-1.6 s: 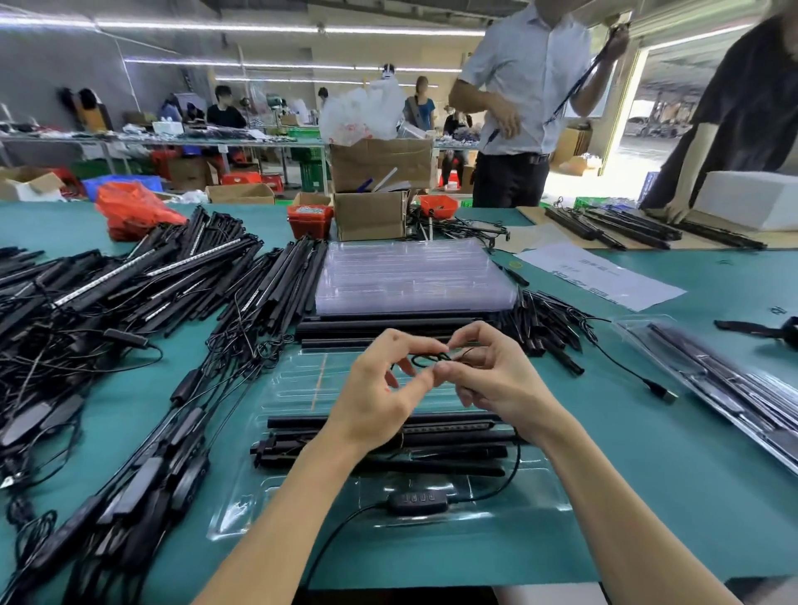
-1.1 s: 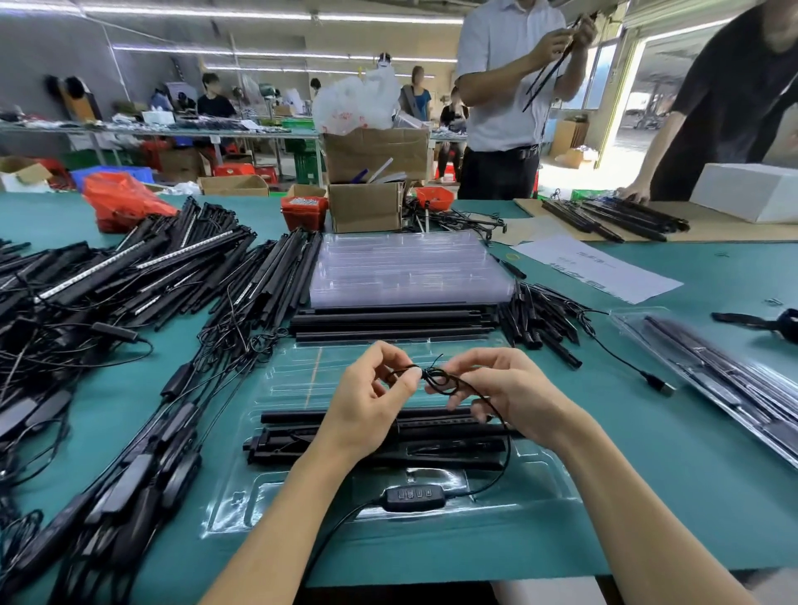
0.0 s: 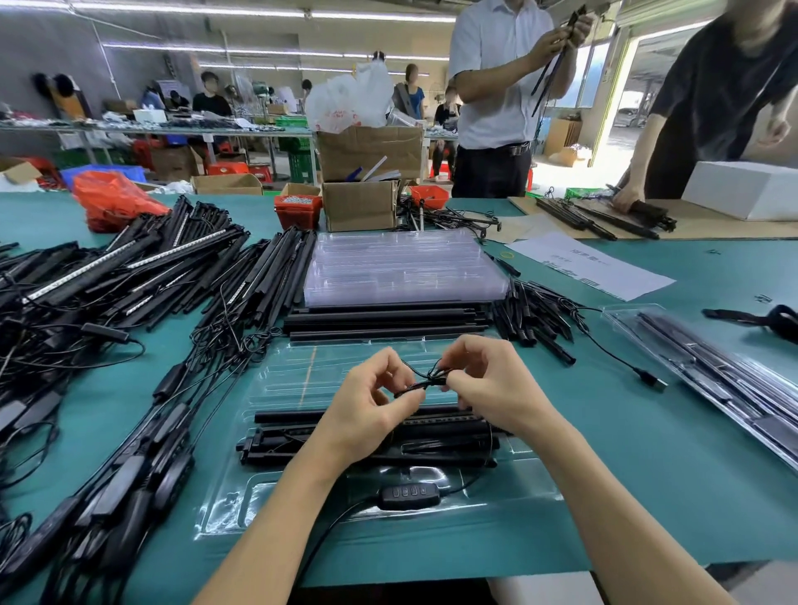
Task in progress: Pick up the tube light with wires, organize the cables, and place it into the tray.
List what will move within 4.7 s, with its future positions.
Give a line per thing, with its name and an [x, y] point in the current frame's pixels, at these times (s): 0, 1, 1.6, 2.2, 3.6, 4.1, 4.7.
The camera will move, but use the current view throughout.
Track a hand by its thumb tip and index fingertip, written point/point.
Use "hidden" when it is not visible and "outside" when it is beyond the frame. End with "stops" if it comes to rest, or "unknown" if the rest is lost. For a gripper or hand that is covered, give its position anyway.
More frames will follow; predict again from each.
left hand: [424, 394]/[406, 391] [421, 375]/[406, 364] [359, 416]/[334, 375] [390, 437]/[333, 376] [387, 435]/[335, 376] stops
right hand: [451, 376]/[440, 372] [447, 352]/[477, 358] [528, 334]/[520, 356] [507, 369]/[488, 380] [490, 453]/[479, 460] [508, 491]/[508, 479] [488, 499]/[498, 488]

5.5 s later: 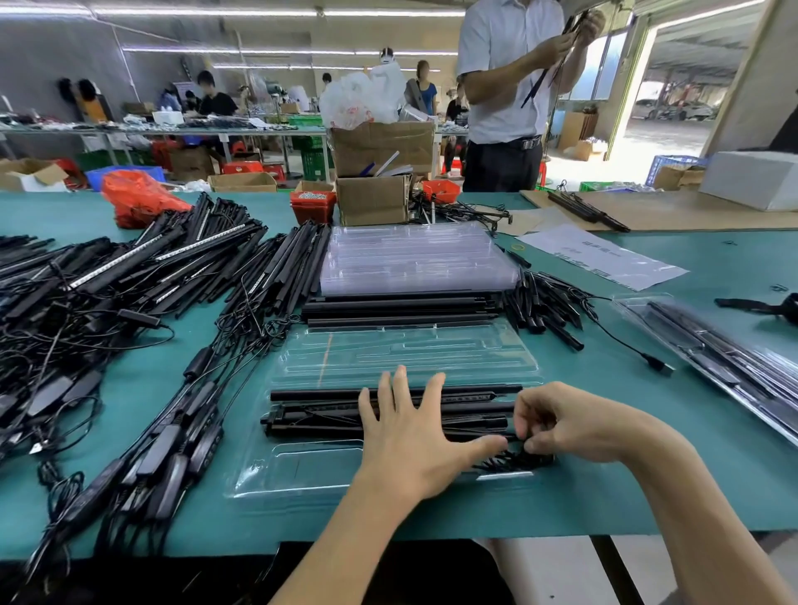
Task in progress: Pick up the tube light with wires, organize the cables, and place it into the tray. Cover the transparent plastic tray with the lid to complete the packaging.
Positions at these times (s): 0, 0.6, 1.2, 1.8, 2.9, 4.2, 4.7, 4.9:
black tube light with cable: [399, 414] [395, 414] [399, 416] [409, 418] [411, 396] [412, 387] [416, 381] [412, 378]
clear plastic clamshell tray: [404, 410] [404, 410] [404, 409] [414, 408] [420, 406] [417, 395] stops
left hand: [500, 435]/[440, 367] [490, 436]/[429, 364] [313, 343]/[285, 339] [289, 314]/[291, 327] [402, 378]/[362, 352] [401, 385]/[361, 347] [397, 394]/[437, 358] [439, 427]/[483, 411]
right hand: [525, 446]/[522, 438] [459, 398]/[455, 380] [449, 412]/[448, 380] [457, 416]/[456, 380] [473, 409]/[489, 423] [517, 424]/[527, 370] [506, 426]/[527, 362] [508, 427]/[519, 364]

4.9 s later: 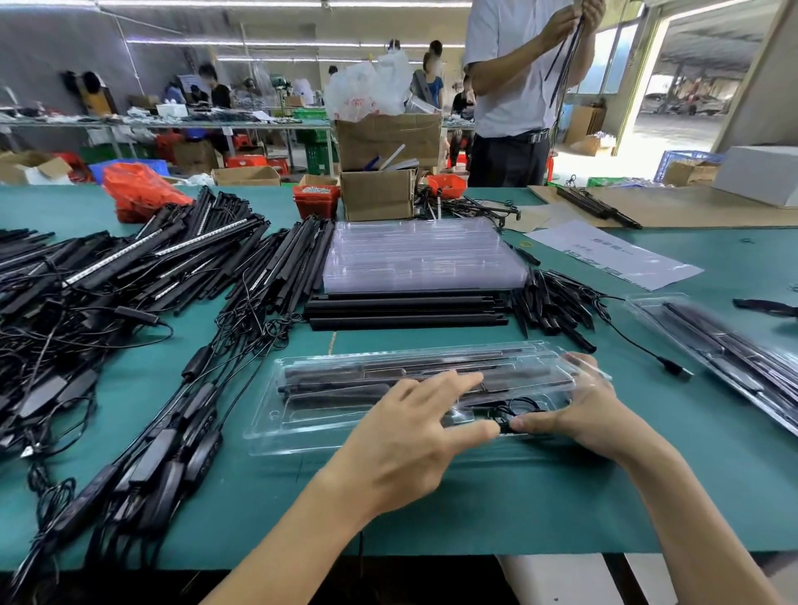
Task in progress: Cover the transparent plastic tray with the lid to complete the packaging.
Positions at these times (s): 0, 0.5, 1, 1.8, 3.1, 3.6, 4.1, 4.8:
left hand: [446, 434]/[493, 418] [506, 456]/[496, 408] [511, 467]/[501, 415] [491, 421]/[504, 400] [464, 390]/[460, 356] [438, 403]/[409, 351] [412, 380]/[400, 348] [417, 384]/[398, 344]
right hand: [520, 435]/[529, 366] [531, 423]/[531, 380] [535, 420]/[558, 356] [555, 392]/[558, 378] [564, 400]/[576, 408] [564, 390]/[574, 367] [462, 382]/[463, 351] [422, 403]/[454, 352]

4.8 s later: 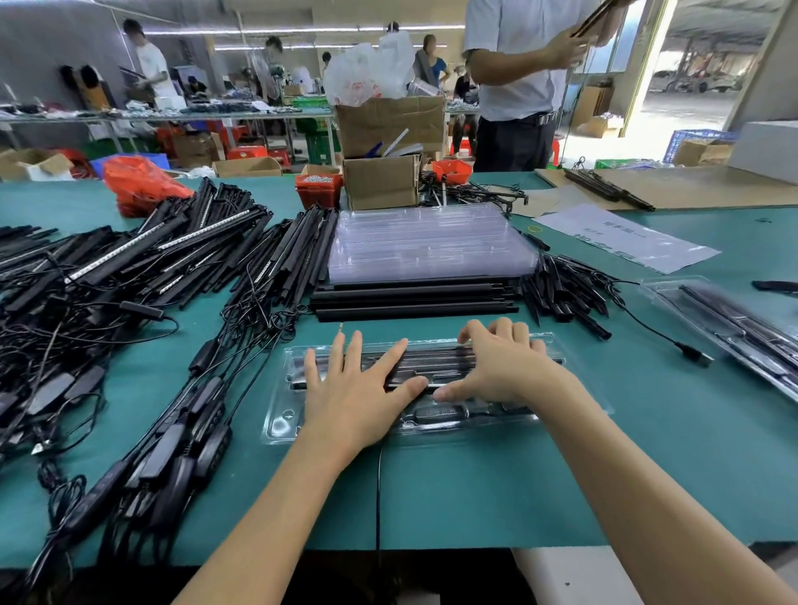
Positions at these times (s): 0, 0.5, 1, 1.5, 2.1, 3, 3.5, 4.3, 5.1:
black tube light with cable: [421, 372] [419, 372] [421, 375] [421, 376] [423, 373] [460, 362] [457, 361] [459, 361] [442, 353]
clear plastic clamshell tray: [428, 387] [424, 385] [424, 387] [423, 388] [427, 386] [462, 372] [461, 371] [462, 371] [448, 361]
left hand: [423, 375]/[403, 334] [443, 406]/[404, 335] [443, 407]/[408, 336] [444, 398]/[409, 360] [381, 447]/[371, 455] [310, 425]/[277, 440] [292, 351]/[282, 351] [374, 354]/[350, 328] [314, 341]/[315, 337]
right hand: [429, 394]/[460, 341] [430, 401]/[461, 335] [430, 399]/[461, 326] [442, 400]/[460, 331] [430, 401]/[456, 322] [471, 385]/[494, 329] [469, 383]/[493, 328] [465, 368]/[489, 330] [589, 314]/[583, 332]

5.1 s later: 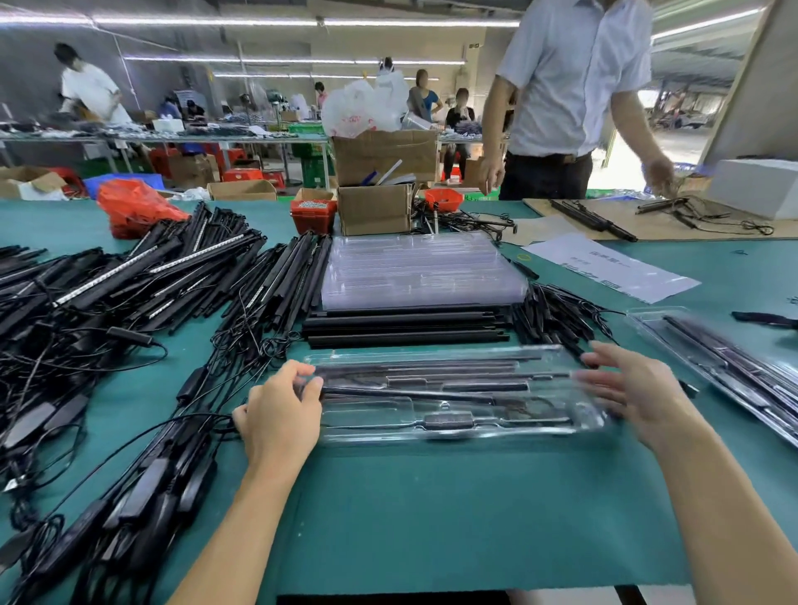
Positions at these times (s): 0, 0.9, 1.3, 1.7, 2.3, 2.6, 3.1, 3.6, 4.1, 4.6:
black tube light with cable: [439, 385] [434, 389] [436, 387] [436, 384] [437, 384] [435, 384] [434, 385] [429, 393] [426, 395] [420, 386]
clear plastic clamshell tray: [445, 394] [440, 396] [442, 394] [442, 392] [442, 392] [441, 393] [440, 393] [435, 403] [432, 406] [420, 399]
left hand: [311, 373]/[311, 368] [312, 368]/[307, 401] [319, 371]/[312, 382] [327, 365]/[281, 367] [331, 357]/[303, 362] [318, 346]/[286, 355] [321, 348]/[318, 355] [308, 350]/[301, 371] [309, 340]/[299, 364] [330, 332]/[290, 358]
right hand: [584, 348]/[578, 365] [466, 370]/[471, 363] [468, 369]/[472, 361] [467, 370]/[473, 363] [467, 372]/[473, 367] [468, 371]/[472, 366] [468, 370]/[472, 364] [466, 376]/[469, 366] [465, 378]/[468, 368] [483, 336]/[486, 389]

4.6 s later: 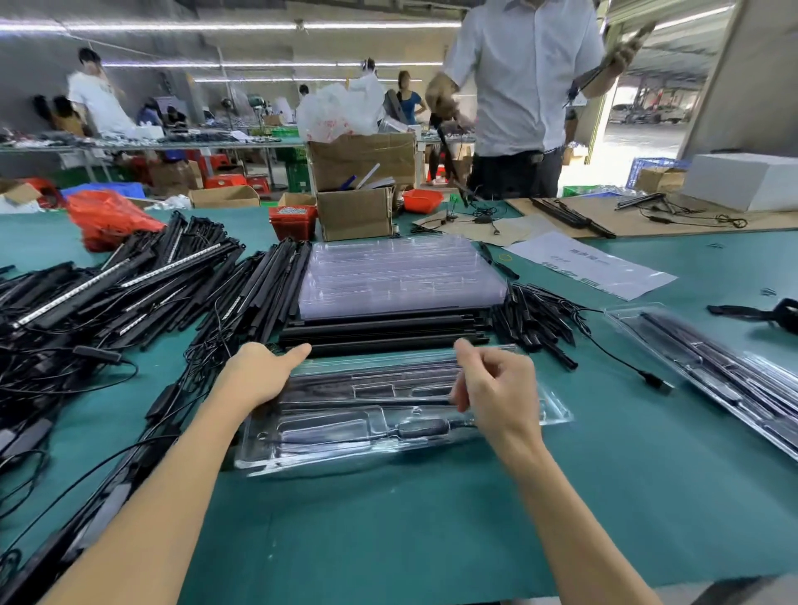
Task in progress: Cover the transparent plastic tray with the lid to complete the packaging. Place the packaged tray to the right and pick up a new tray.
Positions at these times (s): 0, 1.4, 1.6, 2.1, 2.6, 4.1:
black tube light with cable: [399, 394] [608, 339] [611, 349] [626, 328] [710, 327] [641, 328]
clear plastic clamshell tray: [399, 407] [607, 339] [612, 352] [626, 329] [707, 329] [633, 330]
left hand: [306, 343]/[264, 371] [257, 396]/[231, 420] [307, 328]/[299, 365] [359, 382]/[359, 381] [360, 385]/[362, 386] [366, 391]/[369, 402]
right hand: [457, 343]/[461, 397] [541, 308]/[543, 310] [552, 318]/[547, 318] [577, 307]/[577, 310] [689, 314]/[686, 317] [517, 327]/[525, 320]

